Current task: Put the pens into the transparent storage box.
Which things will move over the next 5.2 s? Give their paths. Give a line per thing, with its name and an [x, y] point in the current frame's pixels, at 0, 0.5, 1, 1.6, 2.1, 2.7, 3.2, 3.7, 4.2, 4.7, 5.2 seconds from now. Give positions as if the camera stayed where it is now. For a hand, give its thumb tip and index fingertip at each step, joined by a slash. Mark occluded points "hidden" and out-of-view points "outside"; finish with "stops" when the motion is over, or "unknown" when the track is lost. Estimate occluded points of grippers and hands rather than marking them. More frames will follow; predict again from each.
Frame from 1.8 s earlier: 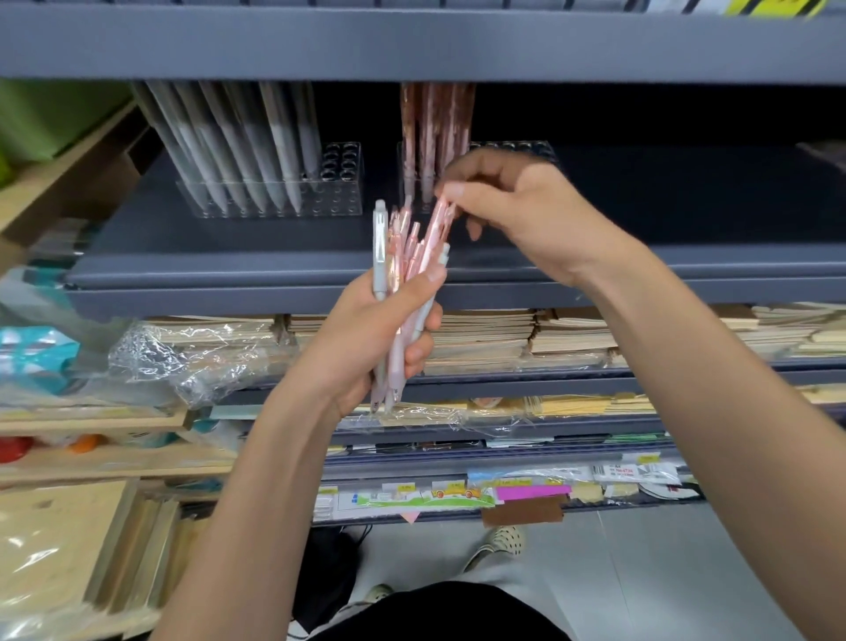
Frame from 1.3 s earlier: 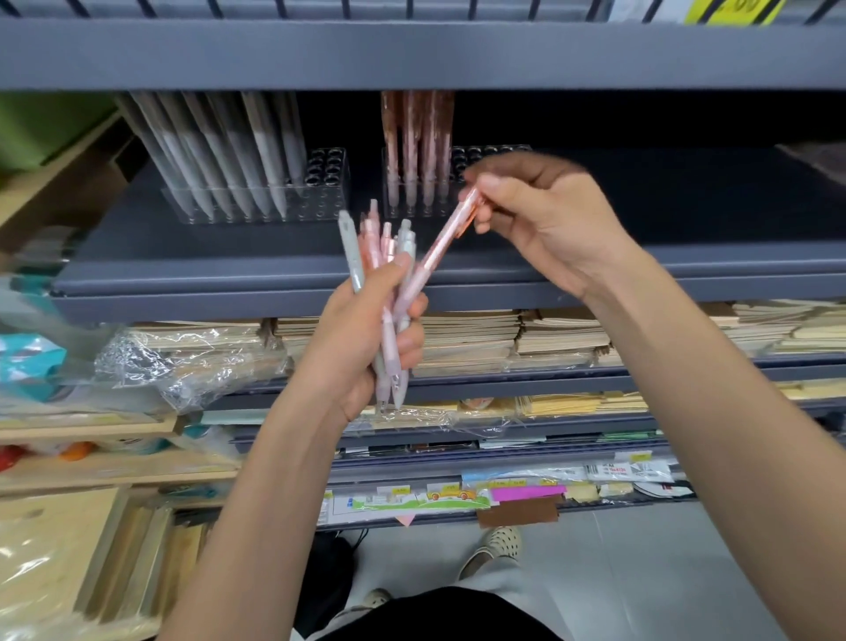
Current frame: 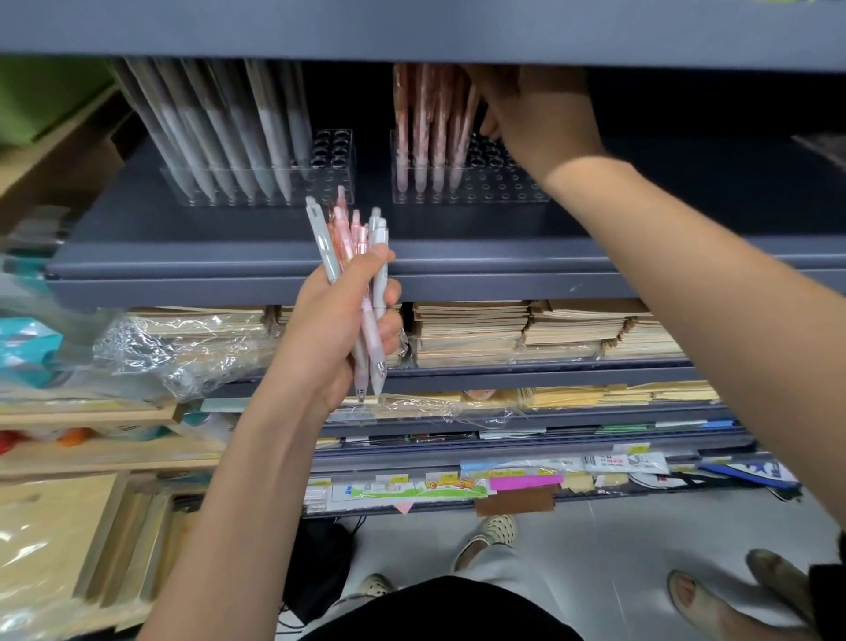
bunch of pink and grey pens: [360, 288] [354, 287] [329, 285] [258, 281] [232, 287] [228, 299] [222, 295] [250, 285] [254, 276] [238, 290] [230, 287]
grey pen: [379, 291] [376, 290] [358, 301] [311, 222] [317, 107] [293, 124] [296, 129] [282, 130] stops
grey pen: [373, 271] [367, 270] [345, 267] [278, 257] [253, 262] [249, 274] [240, 270] [283, 267] [317, 197] [345, 101] hidden
grey pen: [329, 258] [314, 253] [290, 256] [211, 257] [180, 265] [174, 278] [166, 273] [197, 267] [206, 254] [192, 259] [180, 258]
left hand: [386, 245]/[389, 260] [370, 268]/[386, 263] [358, 261]/[364, 252] [287, 253]/[291, 254] [256, 258]/[261, 251] [251, 265]/[253, 257] [243, 268]/[239, 251] [276, 255]/[289, 248] [281, 254]/[295, 262] [262, 261]/[250, 263] [257, 249]/[258, 267]
right hand: [469, 51]/[482, 106] [467, 52]/[481, 89] [347, 222]/[361, 220] [311, 206]/[316, 192] [332, 97]/[331, 98] [285, 106]/[302, 111] [291, 122]/[306, 124] [274, 224]/[289, 224] [321, 163]/[324, 163] [354, 96]/[365, 100] [330, 103]/[316, 140]

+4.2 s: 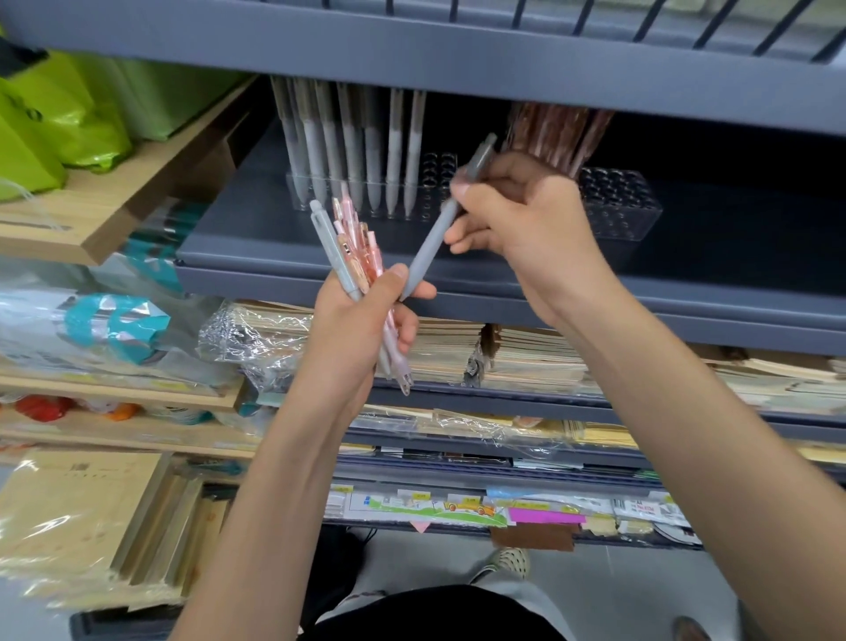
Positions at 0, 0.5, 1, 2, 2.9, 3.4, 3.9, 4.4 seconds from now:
bunch of pink and grey pens: [368, 284] [352, 296] [353, 293] [410, 328] [393, 316] [363, 306] [357, 312] [392, 308]
grey pen: [447, 218] [469, 130] hidden hidden hidden hidden hidden hidden
grey pen: [338, 260] [330, 264] [330, 264] [404, 289] [490, 133] [457, 140] [432, 146] [438, 146]
pink pen: hidden hidden hidden hidden hidden hidden [365, 312] [406, 321]
left hand: [398, 267]/[404, 275] [378, 272]/[366, 272] [384, 260]/[380, 277] [447, 308]/[433, 306] [430, 283]/[425, 296] [388, 254]/[403, 283] [365, 285]/[390, 283] [409, 274]/[419, 281]
right hand: [457, 188]/[459, 187] [481, 127]/[485, 130] [448, 130]/[432, 162] [403, 248]/[417, 237] [542, 129]/[531, 123] unknown

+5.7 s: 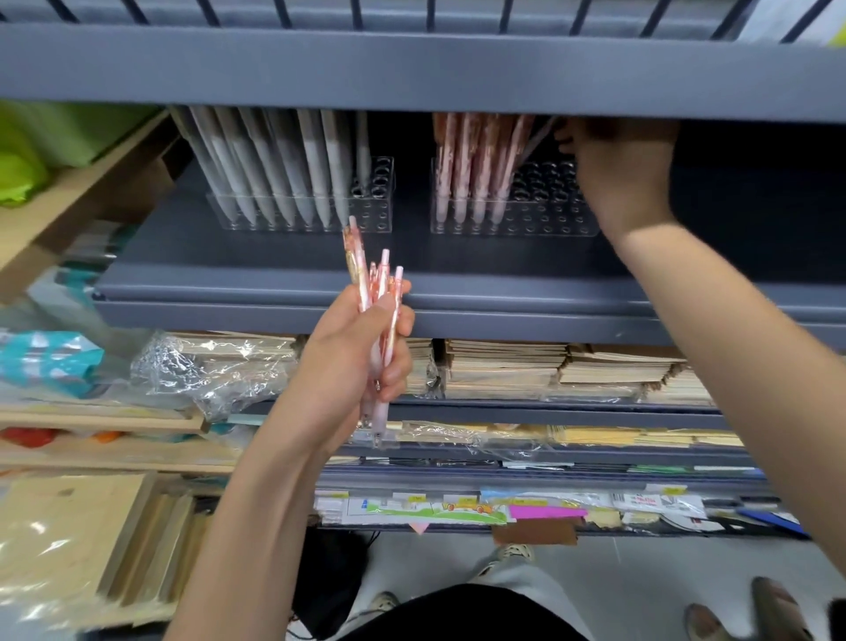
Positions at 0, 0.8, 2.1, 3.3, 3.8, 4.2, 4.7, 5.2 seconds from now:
bunch of pink and grey pens: [374, 324] [394, 335] [420, 269] [408, 299] [450, 303] hidden hidden hidden
pink pen: [393, 321] [413, 336] [592, 149] [523, 154] hidden hidden hidden hidden
pink pen: hidden hidden [430, 263] [420, 300] [465, 302] [592, 163] [541, 152] [522, 164]
pink pen: [358, 271] [378, 283] [413, 236] [399, 278] [446, 290] [432, 270] [436, 259] [420, 250]
left hand: [391, 297]/[412, 290] [406, 297]/[433, 313] [426, 248]/[452, 254] [408, 303]/[430, 300] [449, 320]/[483, 325] [433, 299]/[463, 296] [418, 278]/[454, 279] [406, 293]/[417, 273]
right hand: [574, 105]/[564, 109] [535, 178]/[526, 190] [640, 151]/[647, 134] [537, 130]/[537, 127] [469, 276]/[471, 289] [666, 141]/[675, 132] [570, 110]/[565, 135] [550, 114]/[552, 113]

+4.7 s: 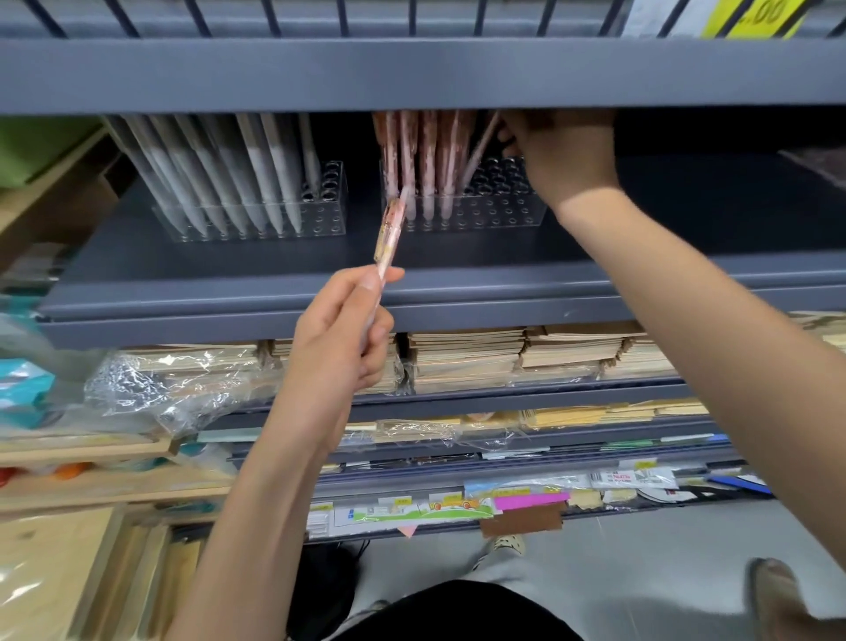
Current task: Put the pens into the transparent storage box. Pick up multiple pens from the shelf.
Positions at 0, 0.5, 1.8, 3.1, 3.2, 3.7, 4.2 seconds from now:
pink pen: [481, 148] [463, 160] hidden hidden hidden hidden hidden
pink pen: [385, 254] [370, 246] [470, 170] hidden hidden hidden hidden
left hand: [369, 273]/[404, 271] [360, 289]/[369, 270] [429, 296]/[406, 262] [395, 547]/[405, 561] [413, 604]/[415, 619] outside [836, 470]/outside
right hand: [503, 108]/[501, 132] [483, 112]/[486, 111] [476, 116]/[470, 121] [622, 598]/[609, 588] outside outside outside

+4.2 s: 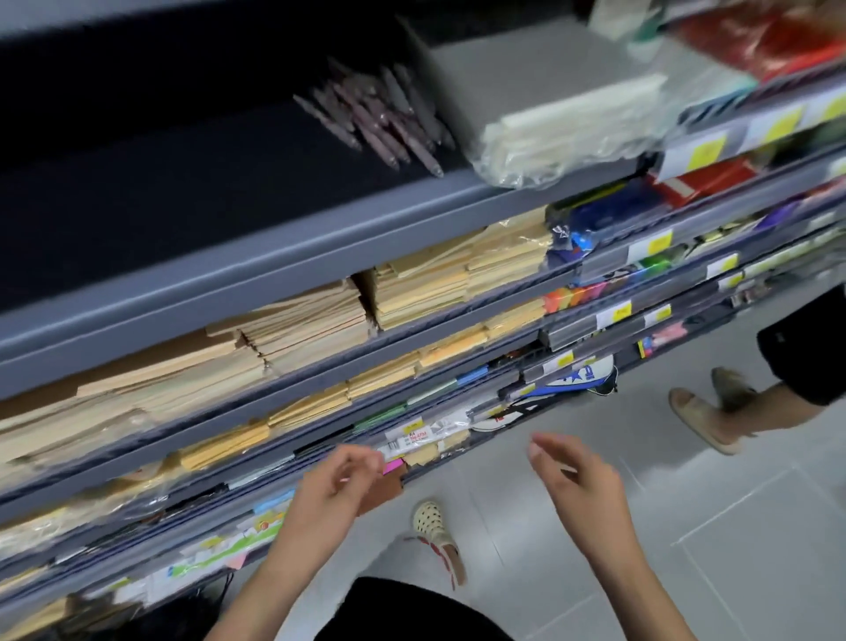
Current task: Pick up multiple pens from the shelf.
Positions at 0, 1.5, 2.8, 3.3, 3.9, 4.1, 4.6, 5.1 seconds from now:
pile of pink and grey pens: [370, 116] hidden [279, 162] [290, 161] [282, 154] [279, 152] stops
right hand: [529, 451]/[528, 447] [508, 172]/[520, 121] [342, 132]/[341, 162] [351, 159]/[335, 148] [340, 188]/[319, 163] [310, 207]/[298, 165] [311, 129]/[260, 77] [317, 121]/[316, 127]

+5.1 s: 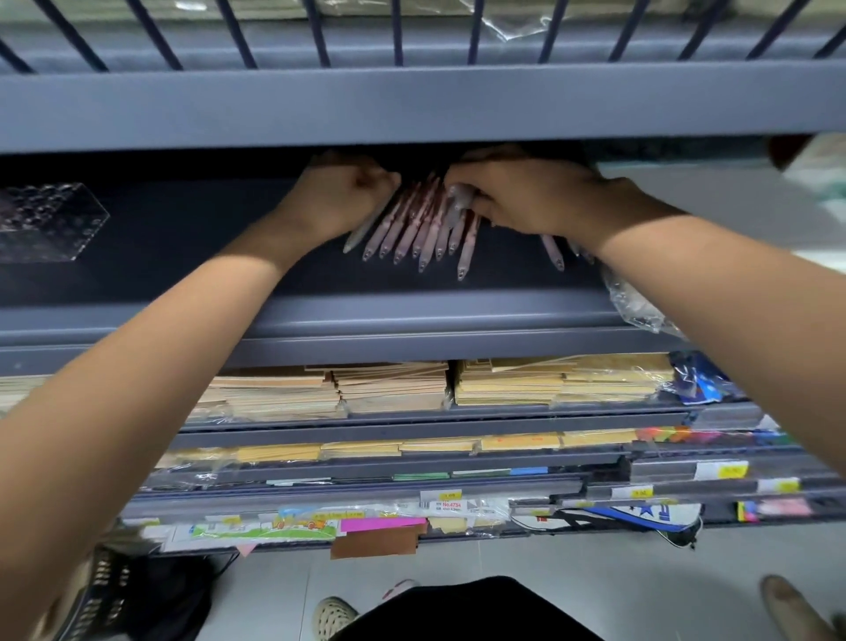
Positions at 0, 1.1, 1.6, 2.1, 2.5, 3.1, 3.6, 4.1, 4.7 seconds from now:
pile of pink and grey pens: [420, 221] [424, 223] [423, 224] [426, 224] [424, 225] [440, 231] [432, 227] [440, 226] [441, 219]
left hand: [391, 174]/[382, 201] [439, 183]/[432, 194] [433, 191]/[432, 200] [396, 228]/[373, 226] [426, 175]/[386, 175] [461, 207]/[439, 226] [419, 182]/[373, 219] [502, 239]/[421, 251] [477, 243]/[416, 243]
right hand: [470, 201]/[467, 205] [504, 256]/[477, 233] [502, 258]/[475, 232] [503, 255]/[479, 227] [510, 253]/[491, 229] [528, 244]/[508, 220] [505, 240]/[498, 230] [523, 240]/[486, 226] [553, 234]/[526, 200]

